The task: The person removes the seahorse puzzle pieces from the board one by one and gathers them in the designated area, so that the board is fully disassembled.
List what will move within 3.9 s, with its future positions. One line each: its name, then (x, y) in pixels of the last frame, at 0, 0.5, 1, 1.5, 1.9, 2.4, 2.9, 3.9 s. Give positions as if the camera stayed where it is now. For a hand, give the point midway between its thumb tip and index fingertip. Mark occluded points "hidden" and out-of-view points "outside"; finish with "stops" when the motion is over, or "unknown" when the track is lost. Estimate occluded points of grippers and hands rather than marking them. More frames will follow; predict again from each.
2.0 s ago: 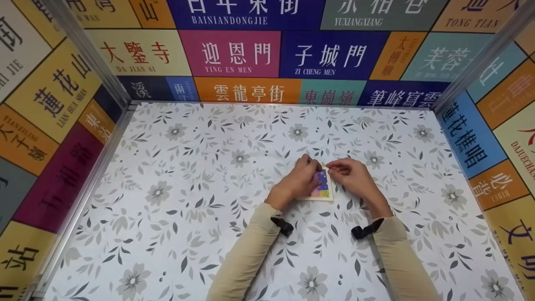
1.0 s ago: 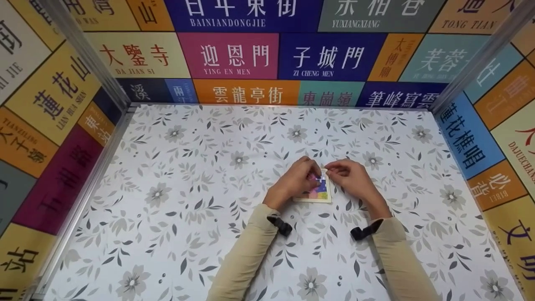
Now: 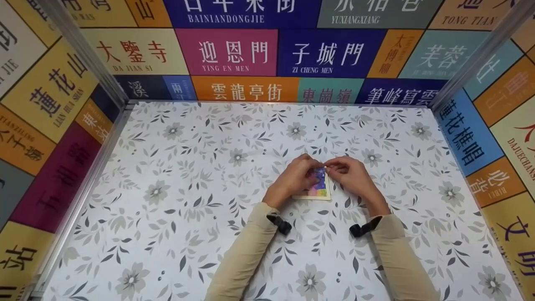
purple-blue corner puzzle piece: (320, 172) (319, 171) (305, 166) (294, 165) stops
left hand: (324, 168) (323, 166) (313, 161) (300, 159) (296, 162) (297, 165) stops

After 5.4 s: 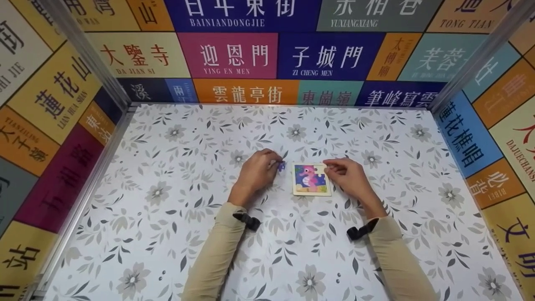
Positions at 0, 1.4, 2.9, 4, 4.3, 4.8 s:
left hand: (286, 159) (319, 167) (319, 165) (319, 171) stops

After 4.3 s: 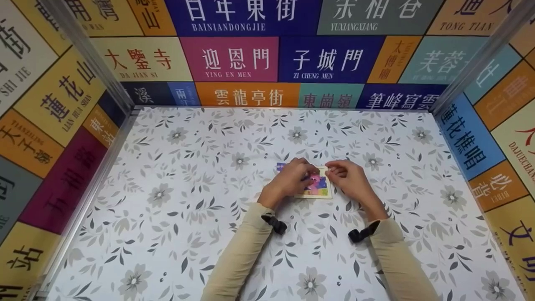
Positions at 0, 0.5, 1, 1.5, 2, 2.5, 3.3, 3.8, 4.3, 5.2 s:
pink seahorse head puzzle piece: (312, 176) (312, 176) (308, 172) (283, 167) (269, 165) (270, 166) (271, 166) (269, 166) stops
left hand: (321, 173) (320, 174) (314, 167) (287, 162) (273, 161) (273, 161) (275, 161) (297, 165) (309, 167) (307, 169)

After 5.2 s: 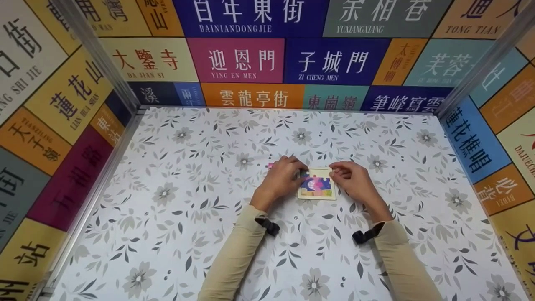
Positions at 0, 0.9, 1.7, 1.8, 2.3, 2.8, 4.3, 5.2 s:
teal corner puzzle piece: (303, 173) (304, 174) (304, 172) (303, 172) (301, 169) (280, 163) (261, 164) (260, 165)
left hand: (311, 170) (312, 170) (311, 168) (310, 168) (309, 165) (286, 159) (269, 157) (320, 171)

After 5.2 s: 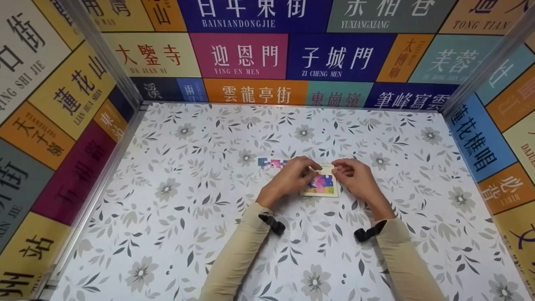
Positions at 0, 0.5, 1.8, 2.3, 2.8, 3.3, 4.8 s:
left hand: (323, 168) (329, 174) stops

